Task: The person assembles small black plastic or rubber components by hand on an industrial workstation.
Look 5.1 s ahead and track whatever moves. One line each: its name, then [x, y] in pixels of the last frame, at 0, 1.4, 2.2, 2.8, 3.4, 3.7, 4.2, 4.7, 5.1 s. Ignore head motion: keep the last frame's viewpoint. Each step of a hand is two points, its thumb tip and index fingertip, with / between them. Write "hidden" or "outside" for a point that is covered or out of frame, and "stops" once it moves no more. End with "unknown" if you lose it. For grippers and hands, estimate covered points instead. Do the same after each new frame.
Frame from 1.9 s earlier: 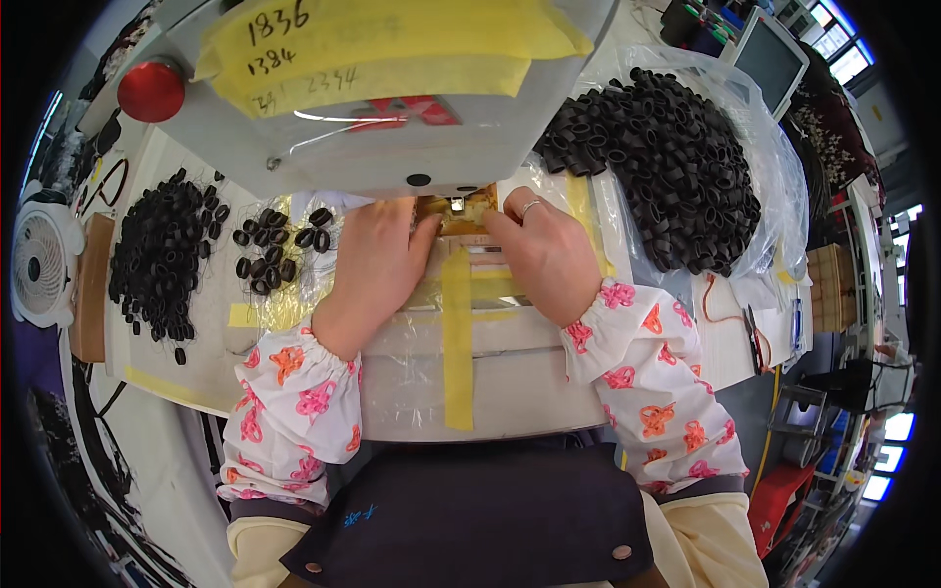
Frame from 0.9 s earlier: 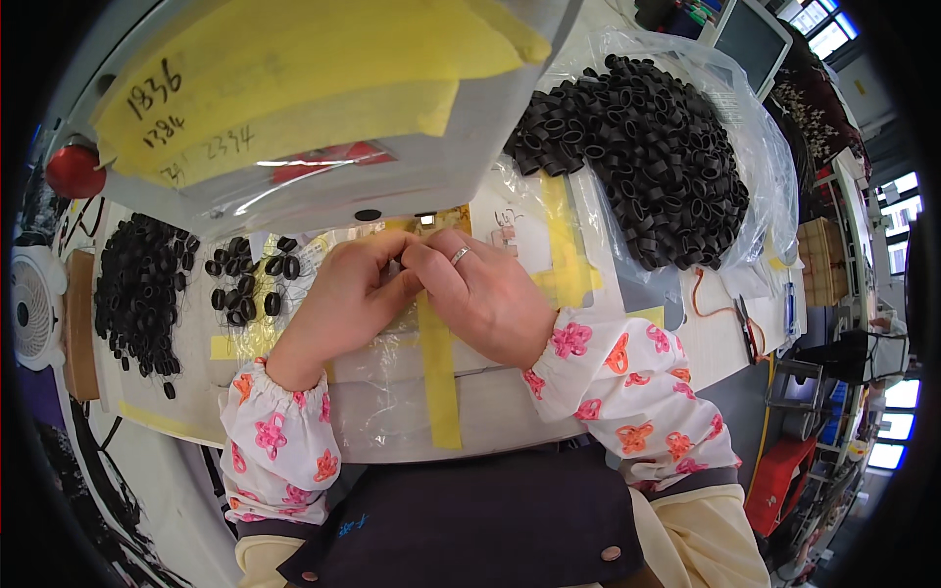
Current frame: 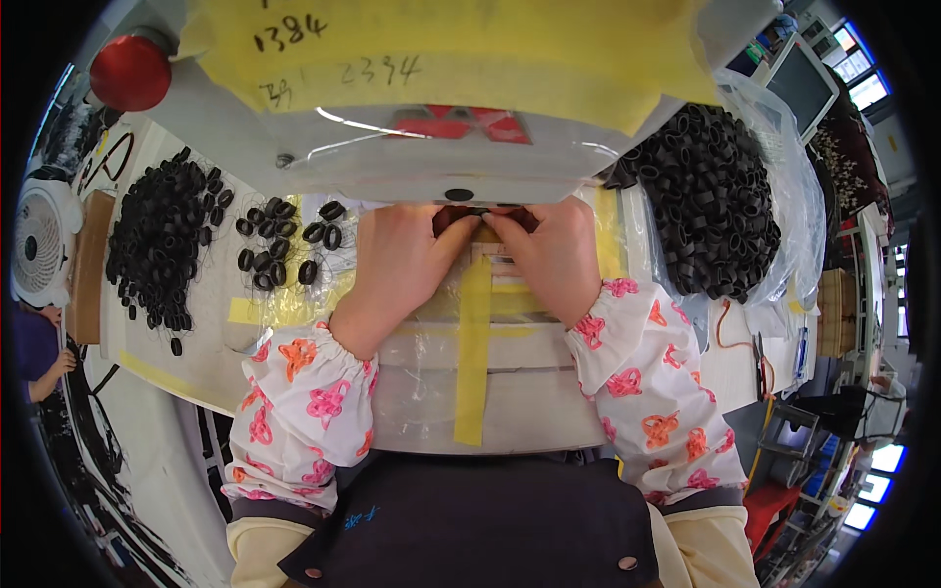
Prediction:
black elastic loop: [476, 212] [480, 216] [485, 204] [506, 244] [491, 244] [472, 237] [488, 218] stops
left hand: [473, 226]/[466, 211] [467, 214]/[456, 211] [476, 207]/[466, 196] [485, 301]/[490, 288] [471, 241]/[470, 233] [469, 247]/[470, 226] [470, 220]/[454, 211] [471, 217]/[461, 199] [479, 212]/[469, 197]
right hand: [495, 221]/[501, 210] [500, 277]/[490, 240] [498, 267]/[495, 234] [479, 248]/[484, 242] [498, 254]/[498, 247] [482, 243]/[489, 240] [506, 236]/[506, 217] [507, 228]/[509, 219] [505, 282]/[498, 235]

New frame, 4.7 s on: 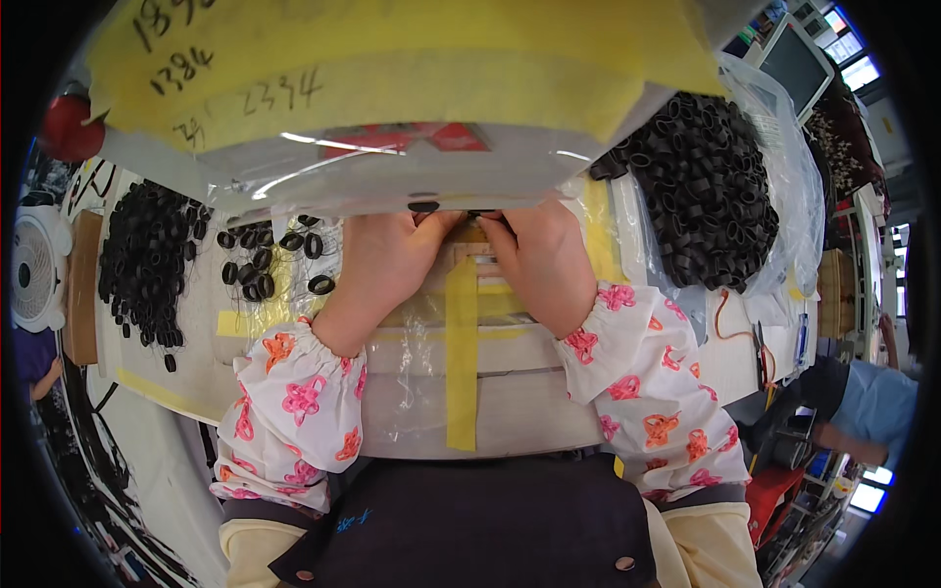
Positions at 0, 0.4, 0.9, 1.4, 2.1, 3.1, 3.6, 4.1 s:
black elastic loop: [476, 215] [469, 217] hidden hidden hidden [462, 213] [346, 254] [361, 261]
left hand: [454, 216]/[443, 197] [461, 210]/[451, 195] [460, 208]/[449, 203] [449, 212]/[449, 200] [445, 204]/[440, 197] [423, 273]/[461, 237] [309, 284]/[318, 277] [327, 297]/[338, 283]
right hand: [491, 225]/[493, 216] [492, 282]/[482, 234] [487, 281]/[485, 242] [486, 282]/[483, 247] [475, 280]/[474, 250] [484, 282]/[484, 244] [572, 199]/[570, 178] [584, 180]/[579, 168]

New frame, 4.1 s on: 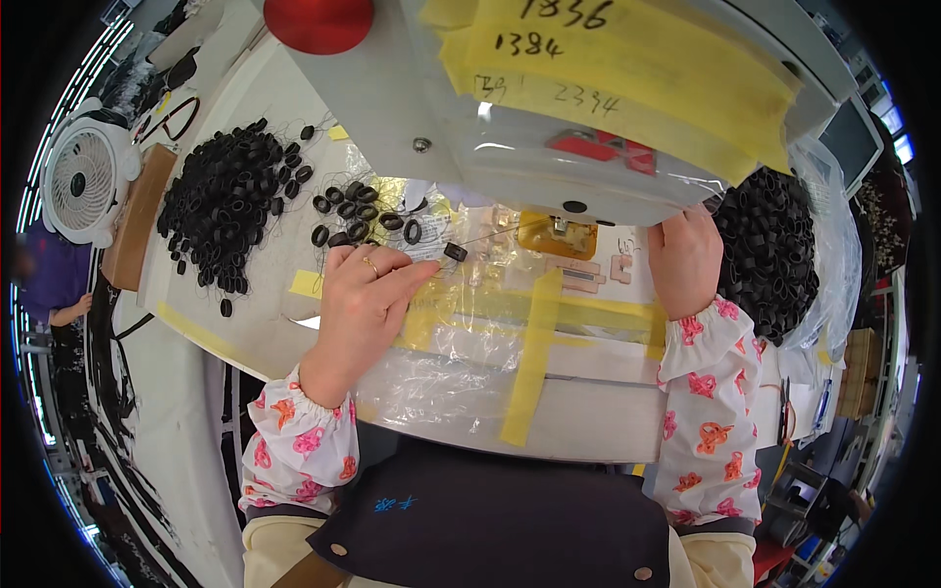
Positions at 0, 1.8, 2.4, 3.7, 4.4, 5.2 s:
black elastic loop: [456, 251] [414, 271] stops
black elastic loop: hidden [547, 266] [546, 245] [558, 226] stops
left hand: [414, 278]/[428, 268] [546, 279]/[546, 251] [557, 258]/[539, 246] [546, 227]/[529, 220] [534, 231]/[537, 222] [543, 224]/[522, 229]
right hand: [659, 219]/[657, 208] [554, 272]/[560, 245] [564, 265]/[564, 249] [575, 236]/[580, 229] [573, 290]/[569, 253] [568, 285]/[565, 253]

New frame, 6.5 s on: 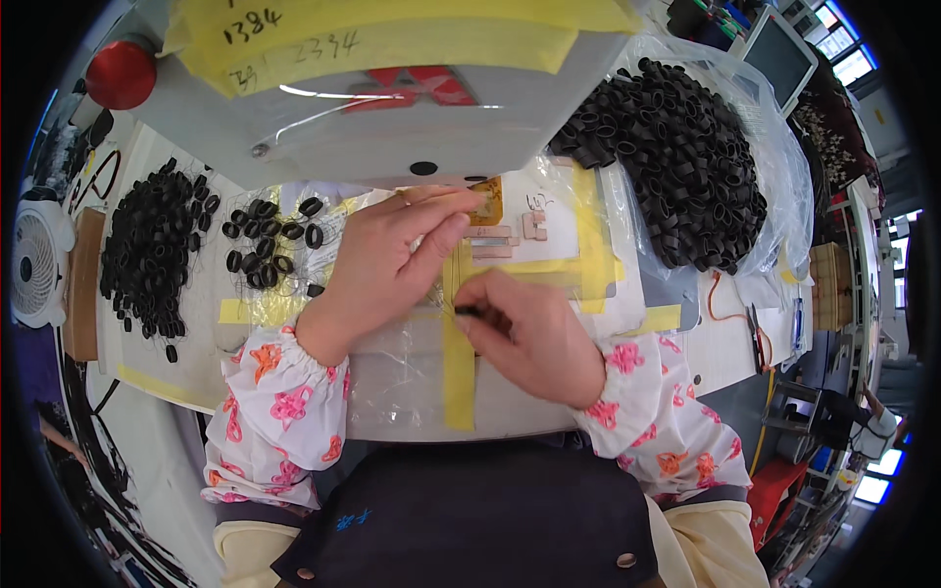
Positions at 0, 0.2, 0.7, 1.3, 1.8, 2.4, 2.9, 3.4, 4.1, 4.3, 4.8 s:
black elastic loop: [468, 310] [488, 259] [454, 214] hidden hidden hidden [459, 200] [399, 233] [299, 256] stops
black elastic loop: hidden hidden hidden hidden hidden hidden hidden hidden [529, 194] [513, 202] [475, 222]
left hand: [458, 216]/[463, 203] [454, 232]/[459, 216] [448, 223]/[446, 201] [437, 208]/[439, 195] [433, 214]/[440, 206] [426, 217]/[430, 209] [446, 196]/[436, 191] [388, 245]/[365, 269] [436, 204]/[428, 191] [444, 208]/[436, 202] [452, 217]/[447, 207]
right hand: [470, 307]/[474, 288] [488, 276]/[482, 259] [469, 216]/[478, 212] [488, 266]/[475, 230] [485, 264]/[474, 226] [482, 266]/[472, 230] [484, 264]/[476, 224] [573, 186]/[573, 174] [548, 202]/[547, 192] [501, 239]/[500, 227] [485, 237]/[485, 215]

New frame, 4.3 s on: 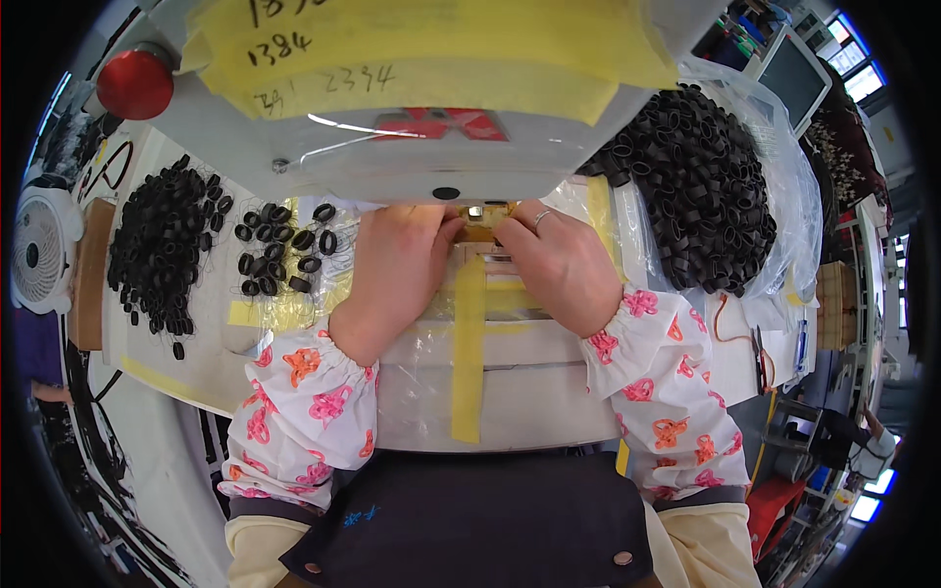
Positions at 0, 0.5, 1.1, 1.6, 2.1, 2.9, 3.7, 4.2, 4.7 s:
black elastic loop: [525, 219] [486, 237] [483, 235] [493, 237] [452, 239] [456, 242] [471, 209] stops
left hand: [456, 222]/[447, 215] [464, 231]/[458, 221] [477, 244]/[468, 236] [485, 249]/[470, 238] [468, 247]/[474, 222] [465, 250]/[466, 239] [464, 217]/[456, 216] [465, 216]/[449, 209] [462, 210]/[450, 200]
right hand: [511, 255]/[511, 243] [495, 253]/[496, 230] [502, 247]/[489, 224] [497, 255]/[484, 222] [480, 258]/[469, 226] [484, 273]/[474, 243] [493, 220]/[496, 211] [494, 268]/[489, 228] [493, 264]/[486, 237]

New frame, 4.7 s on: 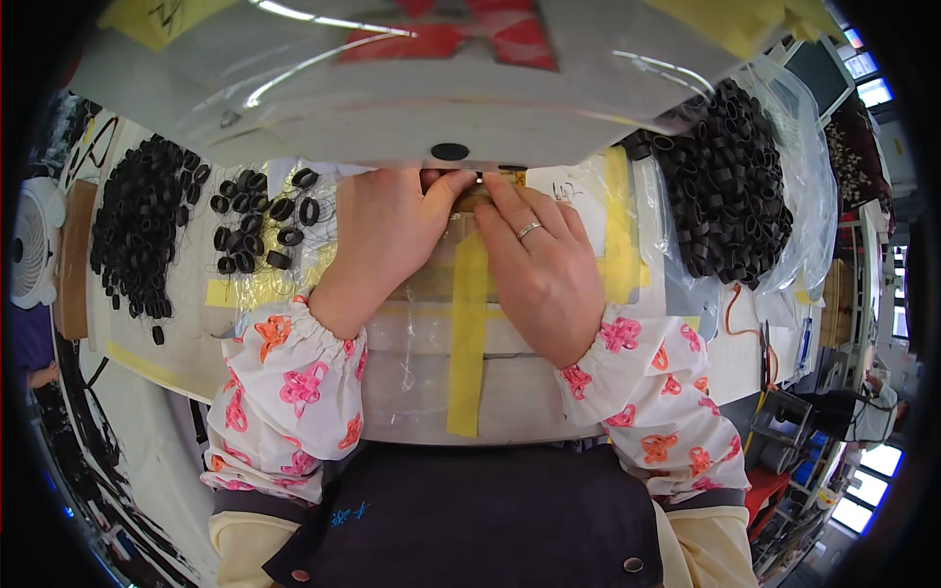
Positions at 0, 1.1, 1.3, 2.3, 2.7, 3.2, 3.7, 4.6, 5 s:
black elastic loop: [478, 178] [473, 181] [466, 181] [500, 212] [502, 221] [465, 194] hidden hidden hidden
left hand: [464, 177]/[451, 166] [458, 179]/[443, 179] [455, 177]/[438, 177] [453, 245]/[460, 228] [461, 212]/[459, 195] [447, 201]/[433, 190] [460, 197]/[441, 182] [440, 195]/[452, 174] [447, 179]/[456, 170]
right hand: [497, 239]/[490, 208] [496, 247]/[485, 211] [499, 248]/[490, 211] [486, 232]/[485, 219] [504, 235]/[496, 231] [498, 216]/[502, 191] [496, 263]/[487, 214] stops

